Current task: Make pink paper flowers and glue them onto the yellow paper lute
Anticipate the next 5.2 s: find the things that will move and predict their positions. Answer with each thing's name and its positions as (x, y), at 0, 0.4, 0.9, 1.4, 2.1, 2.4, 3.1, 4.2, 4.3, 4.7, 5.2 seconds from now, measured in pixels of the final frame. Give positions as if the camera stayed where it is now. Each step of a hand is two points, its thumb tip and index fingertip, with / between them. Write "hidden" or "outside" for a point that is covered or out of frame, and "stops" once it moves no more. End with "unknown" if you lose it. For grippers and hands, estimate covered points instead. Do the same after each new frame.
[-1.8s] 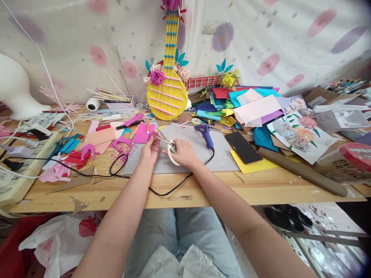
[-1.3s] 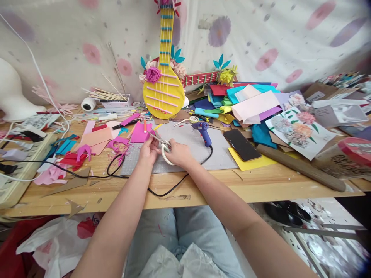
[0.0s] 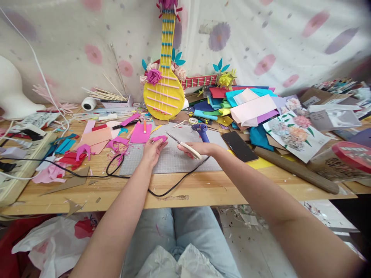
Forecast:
white-handled scissors: hidden (178, 147) (178, 147) (180, 147) (185, 148) (188, 149) (191, 150) (185, 138) (182, 140) (175, 141) (179, 136)
small pink paper petal: (159, 139) (160, 139) (160, 141) (162, 141) (164, 143) (165, 145) (167, 149) (164, 140) (164, 140) (163, 139) (168, 140)
left hand: (164, 139)/(160, 137) (164, 140)/(160, 139) (165, 140)/(162, 139) (166, 142)/(164, 139) (168, 145)/(164, 142) (170, 147)/(165, 143) (172, 152)/(168, 147) (167, 141)/(158, 138) (167, 141)/(158, 137) (167, 141)/(158, 137) (164, 137)/(164, 138)

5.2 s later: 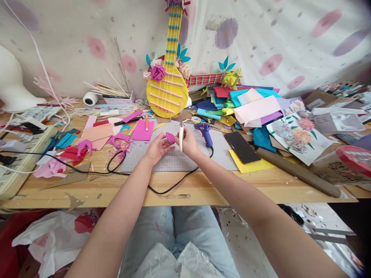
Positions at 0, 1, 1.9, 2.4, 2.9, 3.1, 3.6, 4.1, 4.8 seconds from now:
white-handled scissors: (181, 134) (183, 140) (182, 139) (181, 139) (184, 139) (186, 139) (188, 139) (193, 141) (193, 138)
small pink paper petal: (170, 138) (160, 129) (165, 130) (165, 131) (166, 130) (166, 130) (167, 132) (170, 136) (170, 141)
left hand: (167, 135)/(166, 136) (162, 131)/(159, 129) (167, 130)/(163, 131) (166, 131)/(162, 132) (168, 131)/(162, 131) (169, 131)/(162, 131) (169, 134)/(161, 132) (171, 137)/(164, 134) (172, 142)/(164, 137)
right hand: (174, 138)/(178, 135) (175, 141)/(183, 148) (175, 136)/(182, 148) (173, 138)/(181, 147) (177, 141)/(185, 145) (179, 141)/(187, 145) (181, 144)/(189, 146) (187, 146)/(195, 147) (187, 142)/(196, 146)

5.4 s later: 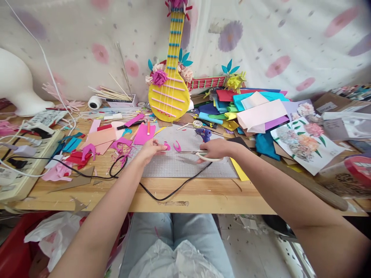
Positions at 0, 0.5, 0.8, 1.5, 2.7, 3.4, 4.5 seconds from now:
white-handled scissors: (201, 154) (187, 139) (181, 140) (190, 138) (192, 140) (191, 139) (190, 138)
small pink paper petal: (166, 146) (173, 146) (172, 147) (182, 141) (185, 143) (184, 143) (183, 141)
left hand: (168, 147)/(157, 143) (175, 149)/(164, 145) (173, 148)/(162, 145) (177, 146)/(173, 143) (156, 148)/(157, 143) (144, 138)/(145, 133) (153, 98)/(154, 94)
right hand: (197, 162)/(206, 156) (175, 150)/(181, 145) (174, 150)/(179, 144) (185, 144)/(188, 140) stops

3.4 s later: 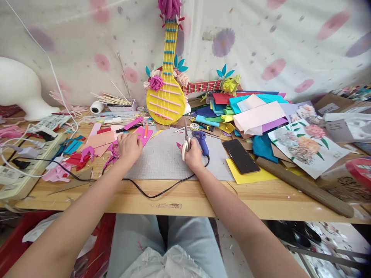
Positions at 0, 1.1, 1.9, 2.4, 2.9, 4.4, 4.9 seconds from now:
white-handled scissors: (186, 141) (185, 141) (201, 136) (183, 125) (183, 127) (168, 115) (168, 118)
yellow paper lute: (166, 100) (165, 99) (167, 123) (168, 138) (163, 136) (161, 127) (164, 126)
small pink paper petal: (179, 145) (179, 144) (187, 135) (172, 132) (171, 132) (163, 123) (159, 127)
left hand: (139, 140)/(141, 136) (151, 103)/(151, 98) (147, 127)/(146, 124) (151, 144)/(152, 141) (149, 145)/(148, 142) (162, 143)/(157, 147) (163, 128)/(158, 126)
right hand: (182, 147)/(185, 144) (182, 145)/(185, 144) (187, 137)/(195, 137) (173, 132)/(180, 131) (172, 132)/(179, 131) (163, 123)/(169, 120) (160, 130)/(167, 125)

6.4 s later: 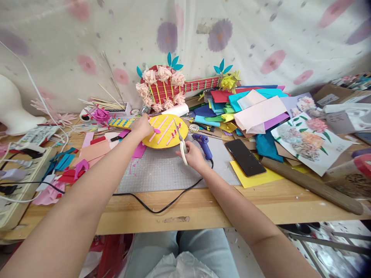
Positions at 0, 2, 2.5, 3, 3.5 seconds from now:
white-handled scissors: (182, 144) (222, 150) (216, 155) stops
bright pink paper sheet: (139, 150) hidden (117, 151) (150, 162) (163, 174)
right hand: (178, 153)/(183, 150) (219, 150)/(223, 149) (221, 140)/(221, 136) (152, 159)/(154, 155) (169, 170)/(169, 167)

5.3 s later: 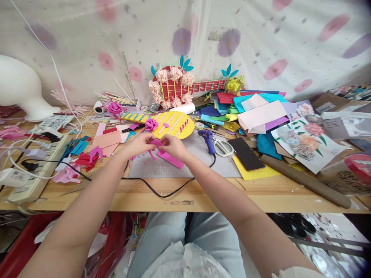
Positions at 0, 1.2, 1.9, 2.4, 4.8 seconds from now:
white-handled scissors: (221, 146) (221, 146) (221, 146) (221, 146) (135, 155)
small pink paper strip: (155, 143) (167, 146) (172, 140) (166, 142) (120, 144)
left hand: (157, 146)/(155, 143) (126, 150)/(125, 144) (178, 142)/(176, 140) (167, 141)/(165, 140) (120, 146)/(121, 147)
right hand: (158, 147)/(160, 144) (167, 158)/(167, 153) (174, 145)/(177, 139) (220, 136)/(220, 134) (125, 155)/(137, 162)

